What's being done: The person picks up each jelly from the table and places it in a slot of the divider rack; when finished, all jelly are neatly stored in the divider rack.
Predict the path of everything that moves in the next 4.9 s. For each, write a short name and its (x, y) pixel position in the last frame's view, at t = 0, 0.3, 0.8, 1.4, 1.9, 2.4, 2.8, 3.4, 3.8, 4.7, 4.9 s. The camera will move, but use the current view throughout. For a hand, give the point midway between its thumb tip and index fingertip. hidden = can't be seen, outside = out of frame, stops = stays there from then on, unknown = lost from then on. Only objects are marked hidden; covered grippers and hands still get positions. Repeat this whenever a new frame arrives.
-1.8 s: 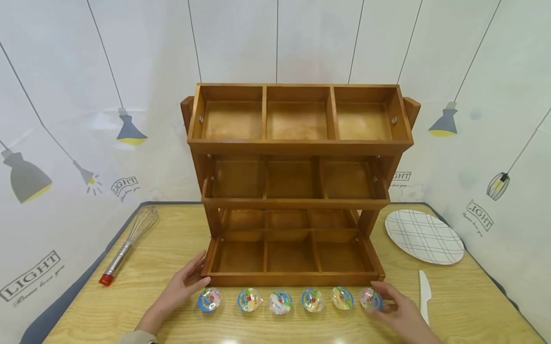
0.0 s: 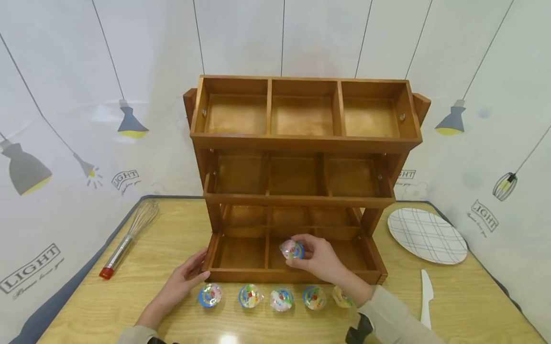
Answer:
pink jelly cup: (292, 250) (259, 240) (239, 243) (235, 243) stops
yellow jelly cup: (343, 298) (343, 298) (343, 298) (343, 298) (343, 298) (343, 298) (343, 298) (343, 298) (344, 297) (335, 277) (319, 262)
right hand: (289, 247) (258, 238) (240, 239) (236, 240) (235, 237) (243, 227) (300, 244) (343, 285) (339, 290) (332, 272) (316, 258)

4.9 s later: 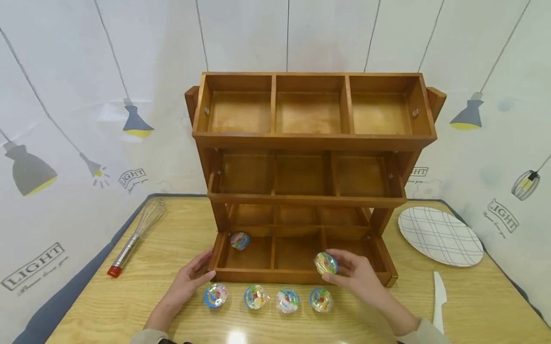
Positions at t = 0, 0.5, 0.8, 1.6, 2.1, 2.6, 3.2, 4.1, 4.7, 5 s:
yellow jelly cup: (325, 264) (289, 243) (261, 247) (252, 258) stops
right hand: (322, 259) (288, 239) (262, 244) (253, 254) (256, 250) (284, 265) (317, 289) (320, 295) (320, 294) (314, 290)

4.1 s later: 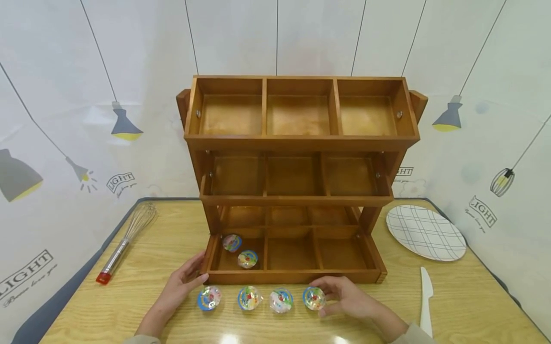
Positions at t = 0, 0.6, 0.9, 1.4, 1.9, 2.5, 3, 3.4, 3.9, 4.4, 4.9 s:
yellow jelly cup: (313, 298) (313, 298) (307, 295) (291, 255) (282, 248) (278, 242) stops
right hand: (313, 293) (313, 293) (307, 289) (291, 253) (283, 246) (279, 239) (279, 239) (284, 239) (285, 261) (282, 291) (280, 294)

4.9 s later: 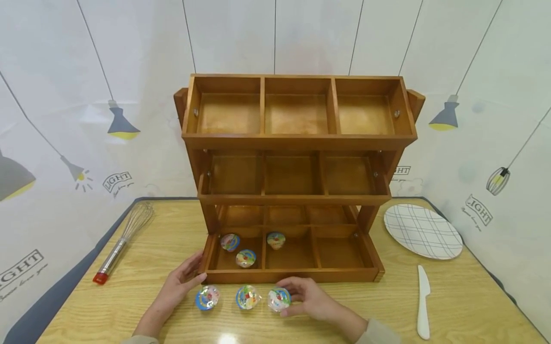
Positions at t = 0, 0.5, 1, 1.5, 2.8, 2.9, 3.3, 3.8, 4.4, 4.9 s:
whitish jelly cup: (279, 299) (278, 299) (278, 300) (287, 279) (291, 254) stops
right hand: (279, 293) (278, 293) (278, 293) (287, 275) (290, 251) (291, 251) (292, 250) (271, 262) (247, 293) (246, 296)

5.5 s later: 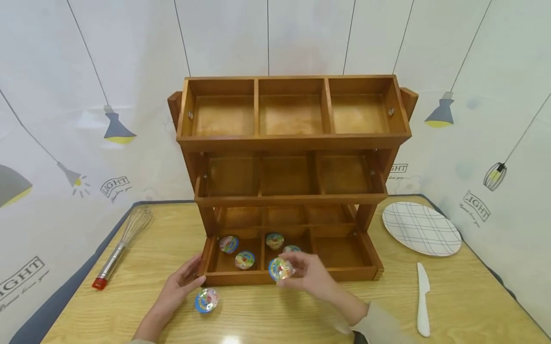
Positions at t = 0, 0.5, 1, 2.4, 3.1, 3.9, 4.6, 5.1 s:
yellow jelly cup: (281, 269) (330, 241) (326, 246) (323, 241) stops
pink jelly cup: (206, 301) (206, 301) (206, 301) (206, 301) (206, 301) (207, 302) (303, 265) (343, 253)
right hand: (279, 267) (325, 237) (322, 242) (287, 246) (214, 294) (206, 295) (296, 263) (339, 249)

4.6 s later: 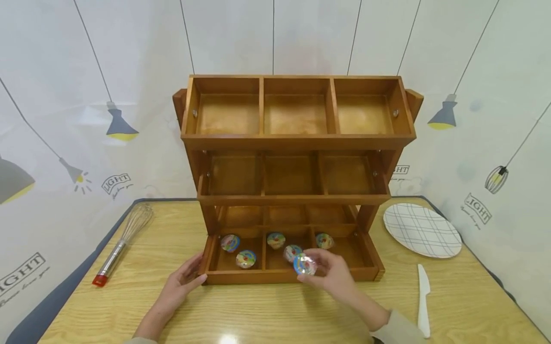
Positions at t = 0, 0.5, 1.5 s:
pink jelly cup: (305, 265) (344, 253) (344, 255)
right hand: (297, 263) (340, 249) (341, 250)

